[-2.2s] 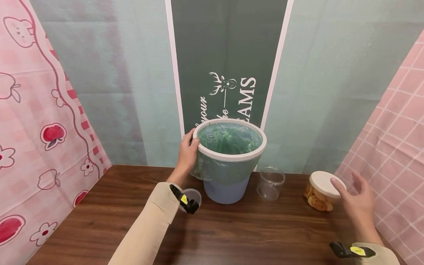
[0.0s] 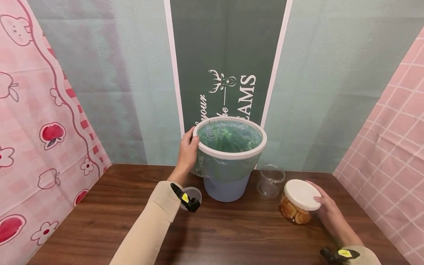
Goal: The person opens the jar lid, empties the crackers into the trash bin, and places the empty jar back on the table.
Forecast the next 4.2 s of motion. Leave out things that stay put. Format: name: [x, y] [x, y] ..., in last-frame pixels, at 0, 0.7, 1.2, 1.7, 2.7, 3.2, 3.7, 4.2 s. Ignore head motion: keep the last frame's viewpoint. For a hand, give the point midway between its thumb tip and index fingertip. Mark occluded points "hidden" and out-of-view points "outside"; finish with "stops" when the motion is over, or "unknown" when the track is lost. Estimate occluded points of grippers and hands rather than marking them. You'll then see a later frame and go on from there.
clear plastic jar: [296, 208] [272, 214] [255, 217] [240, 219] [233, 219] stops
white jar lid: [303, 194] [276, 199] [259, 201] [242, 203] [235, 203] [233, 204] stops
pile of golden crackers: [295, 211] [271, 218] [254, 221] [239, 224] [231, 224] [229, 224] stops
left hand: [199, 131] [198, 131] [199, 131] [199, 131] [194, 138] [204, 173] [223, 202] [228, 206]
right hand: [317, 191] [290, 194] [272, 196] [256, 198] [244, 209] [240, 213] stops

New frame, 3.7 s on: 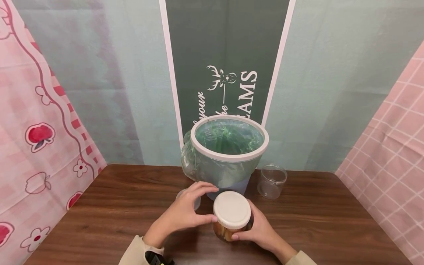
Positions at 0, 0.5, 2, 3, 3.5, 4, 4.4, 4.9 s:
white jar lid: [232, 208] [231, 209] [231, 208] [223, 198] [206, 185] [186, 171] [176, 171] [166, 172]
pile of golden crackers: [228, 232] [228, 234] [229, 234] [232, 224] [230, 219] stops
left hand: [223, 207] [228, 210] [234, 209] [225, 201] [205, 186] [185, 175] [174, 173] [165, 174]

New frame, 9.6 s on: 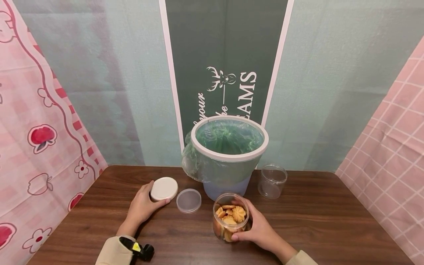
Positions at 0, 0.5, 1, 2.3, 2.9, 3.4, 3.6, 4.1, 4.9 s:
clear plastic jar: [231, 218] [231, 218] [231, 218] [230, 218] [230, 218] [230, 218] [230, 218] [233, 219] [253, 209]
pile of golden crackers: [231, 219] [231, 219] [230, 220] [230, 219] [230, 220] [230, 219] [230, 220] [233, 221] [253, 210]
left hand: [163, 191] [162, 191] [162, 191] [177, 147] [194, 137] [198, 139] stops
right hand: [237, 218] [237, 218] [237, 218] [237, 218] [237, 218] [237, 218] [237, 218] [239, 219] [260, 209]

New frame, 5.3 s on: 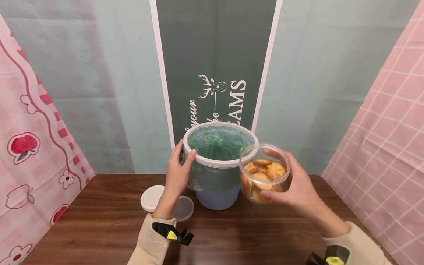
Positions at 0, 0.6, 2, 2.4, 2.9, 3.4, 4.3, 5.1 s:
clear plastic jar: [264, 174] [272, 129] [250, 125] [246, 124] [245, 123] [245, 120] [273, 115] [303, 151]
pile of golden crackers: [264, 177] [273, 134] [251, 129] [245, 131] [242, 133] hidden hidden hidden
right hand: [268, 173] [276, 126] [255, 125] [251, 125] [246, 128] [245, 124] [282, 116] [310, 146]

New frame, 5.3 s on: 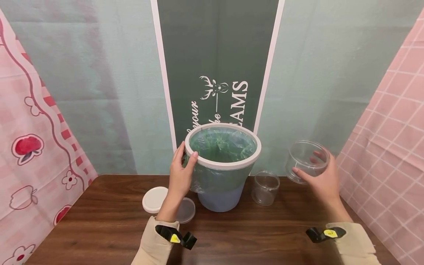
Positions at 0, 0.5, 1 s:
clear plastic jar: [306, 162] [300, 176] hidden
right hand: [315, 159] [310, 174] unknown

